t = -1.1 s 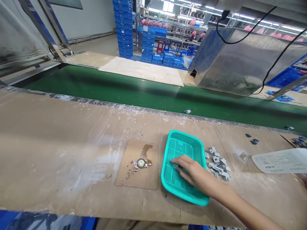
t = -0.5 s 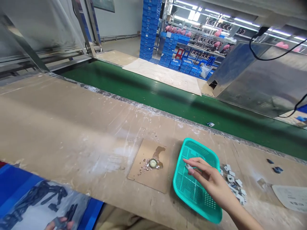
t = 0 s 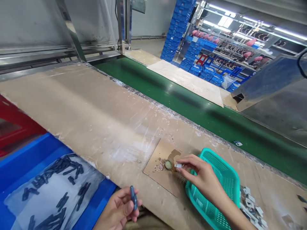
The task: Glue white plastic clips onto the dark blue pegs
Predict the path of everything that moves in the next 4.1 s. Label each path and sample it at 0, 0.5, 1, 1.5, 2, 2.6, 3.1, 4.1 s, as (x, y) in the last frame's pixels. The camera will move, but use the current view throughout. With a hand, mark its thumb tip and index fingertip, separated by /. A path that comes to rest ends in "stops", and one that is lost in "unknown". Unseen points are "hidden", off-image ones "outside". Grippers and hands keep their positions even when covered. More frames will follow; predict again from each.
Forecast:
white plastic clip: (178, 165) (171, 165) (172, 168) (168, 194) (169, 195) (170, 192) (188, 191) (223, 229)
dark blue peg: (134, 198) (134, 194) (145, 189) (159, 205) (163, 202) (167, 200) (180, 189) (217, 218)
left hand: (137, 199)/(137, 191) (135, 193)/(139, 189) (145, 191)/(147, 185) (150, 209)/(156, 206) (156, 208)/(156, 185) (157, 205)/(168, 198) (184, 204)/(182, 194) (206, 223)/(213, 225)
right hand: (179, 167)/(178, 165) (173, 167)/(170, 164) (175, 175)/(176, 168) (170, 199)/(179, 192) (171, 205)/(175, 195) (171, 199)/(174, 189) (188, 203)/(200, 194) outside/(198, 215)

